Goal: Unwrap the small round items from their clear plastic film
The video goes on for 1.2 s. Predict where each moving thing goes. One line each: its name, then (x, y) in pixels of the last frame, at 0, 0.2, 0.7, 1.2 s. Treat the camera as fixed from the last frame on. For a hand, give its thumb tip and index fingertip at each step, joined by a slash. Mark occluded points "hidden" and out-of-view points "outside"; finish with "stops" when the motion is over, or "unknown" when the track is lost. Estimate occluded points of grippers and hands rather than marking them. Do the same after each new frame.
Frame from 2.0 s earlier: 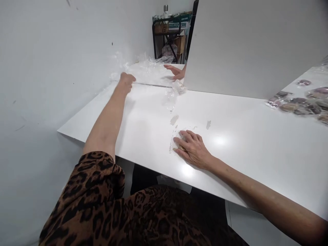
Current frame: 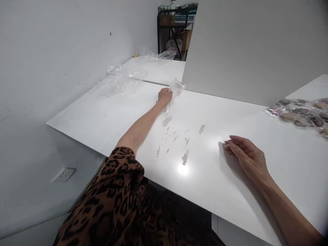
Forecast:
clear plastic film: (174, 92) (175, 105) (177, 136) (201, 170)
left hand: (172, 92)/(171, 94) (178, 94)/(174, 100) (189, 125)/(187, 133) (188, 137)/(182, 149)
right hand: (229, 142)/(229, 137) (229, 142)/(229, 135) (188, 146)/(187, 133) (206, 162)/(205, 159)

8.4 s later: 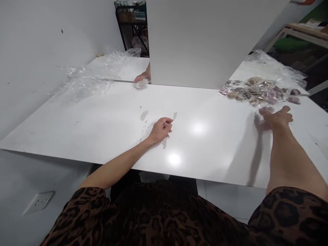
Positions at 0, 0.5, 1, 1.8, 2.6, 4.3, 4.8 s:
pile of small round items: (259, 92) (256, 88) (258, 94) (268, 126) stops
clear plastic film: (141, 83) (141, 83) (141, 83) (141, 83) (168, 114) (189, 84) (189, 106)
left hand: (172, 125)/(172, 123) (172, 127)/(172, 126) (172, 126)/(174, 125) (163, 114)/(165, 111) (159, 113)/(161, 112) (167, 124)/(165, 111) (129, 106)/(133, 112)
right hand: (258, 110)/(283, 110) (229, 97)/(251, 93) unknown

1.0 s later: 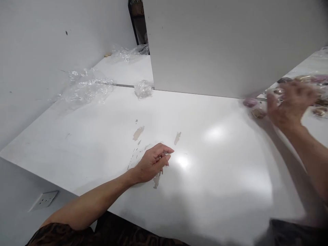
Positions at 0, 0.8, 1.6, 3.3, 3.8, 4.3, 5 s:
clear plastic film: (143, 89) (143, 89) (168, 135) (185, 130) (191, 155) outside (163, 198)
small pink round item: hidden hidden hidden hidden (134, 188) (134, 188) (158, 156)
small yellow round item: hidden hidden hidden hidden (154, 164) (154, 164) (160, 150)
left hand: (170, 156)/(173, 154) (161, 137)/(164, 132) (156, 133)/(160, 131) (157, 163)/(161, 137) (107, 132)/(114, 139) outside (155, 151)/(155, 146)

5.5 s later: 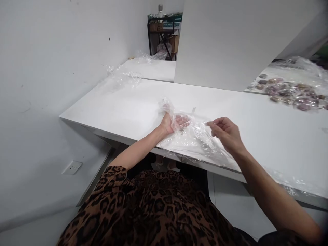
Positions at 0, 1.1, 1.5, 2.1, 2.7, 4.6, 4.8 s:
clear plastic film: (192, 137) hidden hidden (177, 63) (98, 84) (127, 90) (127, 90)
small pink round item: (167, 107) hidden hidden (175, 117) (181, 115) hidden hidden
small yellow round item: hidden hidden (175, 115) (175, 115) (167, 122) hidden hidden
left hand: (174, 110)/(184, 114) (175, 124)/(176, 119) (171, 117)/(168, 111) (176, 88)/(176, 86) (88, 89)/(100, 93) (154, 109)/(154, 113) (155, 109)/(156, 112)

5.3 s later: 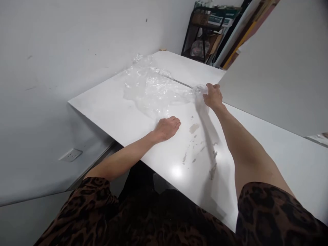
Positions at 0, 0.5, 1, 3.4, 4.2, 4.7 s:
clear plastic film: (203, 92) (202, 139) (238, 207) hidden (174, 87) (145, 79)
small pink round item: hidden hidden hidden (238, 174) (224, 144) (224, 148)
left hand: (178, 123)/(178, 126) (181, 123)/(183, 123) (211, 163)/(215, 152) (237, 136)/(233, 116) unknown
right hand: (200, 92)/(204, 89) (218, 137)/(217, 136) (233, 196)/(229, 192) unknown

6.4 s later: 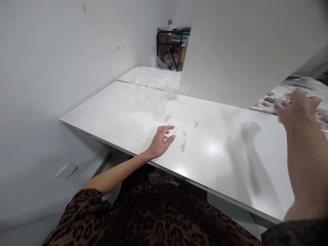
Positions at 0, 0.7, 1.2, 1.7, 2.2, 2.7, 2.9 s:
clear plastic film: (149, 99) (138, 83) (144, 89) stops
clear film bundle with round items: (172, 91) (172, 91) (176, 94) (193, 136) (192, 139) (175, 140) (179, 142)
left hand: (173, 136)/(174, 128) (145, 91)/(135, 84) (179, 94)/(181, 96) (195, 153)/(197, 148) (190, 117)/(184, 120) (153, 118)/(147, 111) (166, 139)/(173, 132)

